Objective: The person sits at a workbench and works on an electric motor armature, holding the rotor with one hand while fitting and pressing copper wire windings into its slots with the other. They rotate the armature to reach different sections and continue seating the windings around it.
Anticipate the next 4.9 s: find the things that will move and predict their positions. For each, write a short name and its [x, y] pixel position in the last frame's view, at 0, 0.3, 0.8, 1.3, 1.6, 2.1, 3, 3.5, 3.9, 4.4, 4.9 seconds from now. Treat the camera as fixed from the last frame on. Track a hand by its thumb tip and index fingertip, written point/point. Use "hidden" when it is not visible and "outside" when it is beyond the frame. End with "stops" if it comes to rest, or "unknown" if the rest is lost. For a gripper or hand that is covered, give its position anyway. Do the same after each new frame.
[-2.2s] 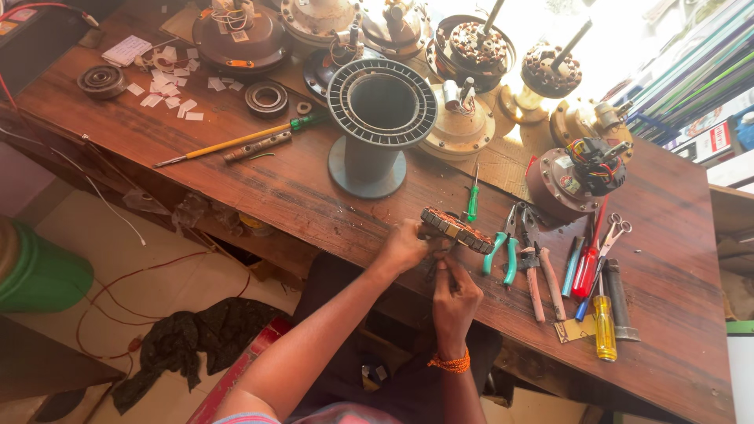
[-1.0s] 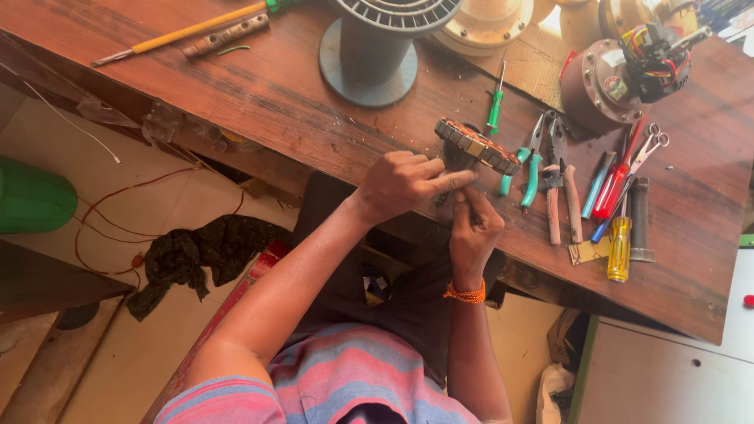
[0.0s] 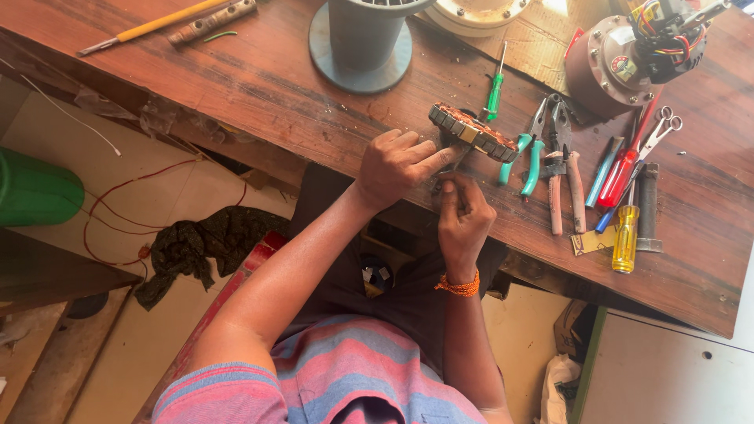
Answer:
copper-wound motor armature: [471, 132] [472, 133] [473, 134] [472, 133] [472, 133] [474, 133] [486, 141] [486, 141] [473, 134] stops
left hand: [436, 162]/[458, 143] [456, 164]/[452, 156] [459, 166]/[444, 165] [462, 169]/[448, 168] [457, 160]/[449, 161] [461, 150]/[455, 147] [469, 146]/[497, 123] [466, 146]/[496, 120] [444, 174]/[471, 172] [441, 198]/[457, 193] [443, 221]/[451, 216]
right hand: [448, 182]/[445, 176] [449, 185]/[448, 181] [480, 186]/[467, 180] [505, 207]/[502, 204] [517, 132]/[511, 136] [497, 87]/[493, 90] [588, 211]/[581, 221] [444, 254]/[439, 244] [406, 264]/[402, 255] [515, 211]/[506, 201] [502, 177]/[497, 165]

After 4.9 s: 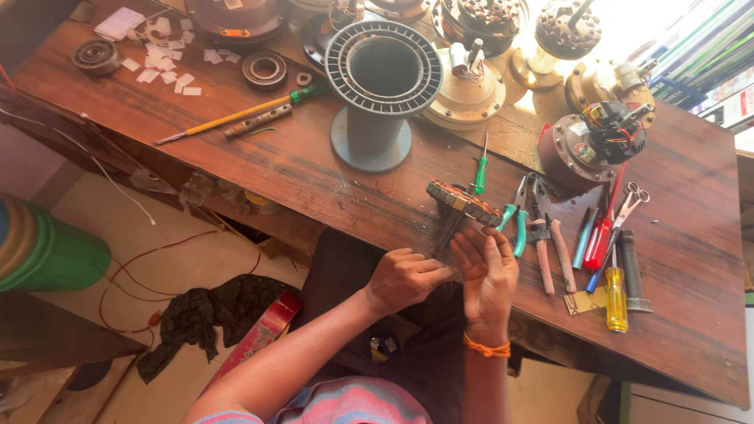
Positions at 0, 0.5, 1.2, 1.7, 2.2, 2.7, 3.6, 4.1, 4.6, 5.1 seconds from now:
left hand: [443, 278]/[450, 274] [434, 287]/[447, 278] [444, 238]/[445, 229] [446, 224]/[460, 209] [456, 207]/[463, 196] [390, 191]/[444, 214] [469, 395]/[464, 385] [481, 419]/[469, 404] outside/[513, 417] outside
right hand: [492, 240]/[488, 230] [480, 237]/[481, 232] [468, 237]/[473, 222] [457, 239]/[460, 223] [455, 242]/[457, 225] [452, 239]/[456, 222] [450, 226]/[448, 211] [444, 226]/[443, 211] [434, 236]/[432, 223] [431, 240]/[430, 228]

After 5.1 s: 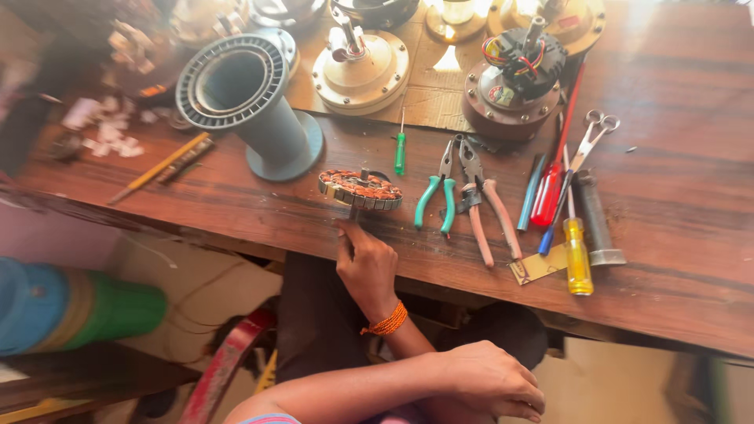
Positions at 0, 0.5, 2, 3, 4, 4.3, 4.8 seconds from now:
copper-wound motor armature: [360, 191] [372, 189] [385, 191] [368, 195] [373, 189] stops
left hand: outside/[532, 415] [446, 392]/[452, 383] [361, 301]/[373, 296] [353, 201]/[352, 177] [356, 209]/[358, 174] [357, 201]/[361, 180] [349, 213]/[354, 177]
right hand: [343, 234]/[339, 223] [360, 226]/[357, 218] [372, 230]/[372, 227] [356, 230]/[354, 226] [363, 231]/[358, 227] stops

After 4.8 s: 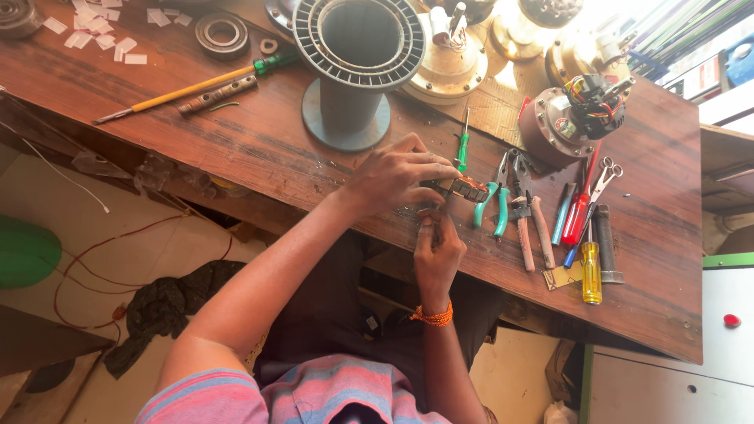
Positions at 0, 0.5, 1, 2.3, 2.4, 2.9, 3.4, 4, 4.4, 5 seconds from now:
copper-wound motor armature: [461, 186] [461, 186] [460, 185] [458, 183] [459, 183] [452, 183] [455, 184] [457, 184] [450, 179] [444, 179]
left hand: [442, 205]/[457, 172] [452, 187]/[453, 174] [452, 181]/[450, 173] [429, 194]/[453, 170] [428, 192]/[452, 172] [435, 198]/[452, 169] [444, 182]/[453, 170] [450, 181]/[453, 168] [425, 184]/[422, 174] [422, 222]/[441, 208]

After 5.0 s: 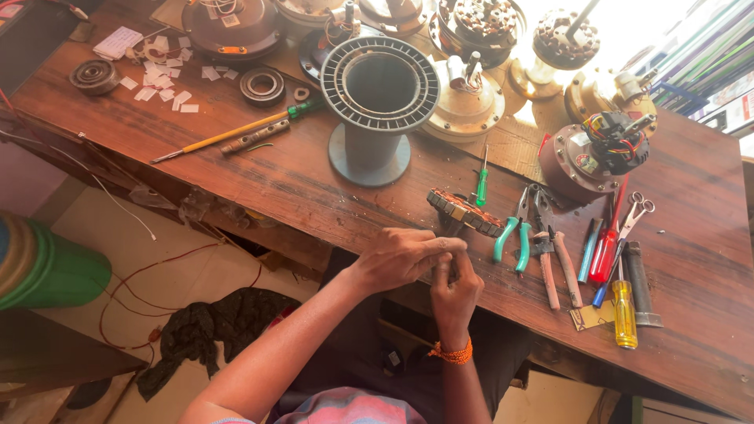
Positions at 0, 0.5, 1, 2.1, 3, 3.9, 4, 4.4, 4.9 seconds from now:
left hand: [439, 256]/[458, 242] [429, 241]/[451, 235] [446, 244]/[455, 232] [446, 240]/[450, 233] [458, 247]/[457, 241] [456, 231]/[453, 232] [458, 230]/[455, 231] [469, 236]/[465, 220] [469, 234]/[494, 184]
right hand: [444, 255]/[446, 250] [441, 257]/[440, 257] [439, 265]/[439, 264] [450, 261]/[442, 264] [483, 262]/[480, 263] [480, 194]/[487, 194] [482, 198]/[487, 198] [497, 209]/[504, 211] [509, 225]/[513, 225]

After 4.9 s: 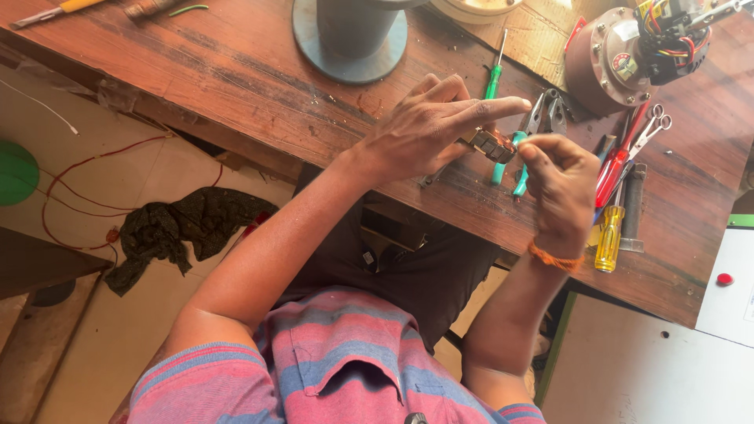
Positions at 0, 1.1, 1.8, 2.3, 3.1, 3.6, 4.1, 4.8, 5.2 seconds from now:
copper-wound motor armature: [485, 141] [476, 128] [469, 127] [468, 127] [484, 144] stops
left hand: [474, 157]/[524, 97] [464, 173]/[480, 167] [465, 165]/[462, 155] [464, 147]/[455, 144] [484, 173]/[524, 100] [482, 163]/[505, 107] [475, 137]/[488, 121] [474, 156]/[462, 138] [465, 157]/[460, 138]
right hand: [521, 146]/[523, 144] [470, 188]/[478, 174] [498, 170]/[501, 162] [489, 112]/[488, 107] [512, 173]/[517, 166] [494, 180]/[499, 173] [475, 171]/[479, 164] [478, 176]/[481, 170] [479, 177]/[481, 171]

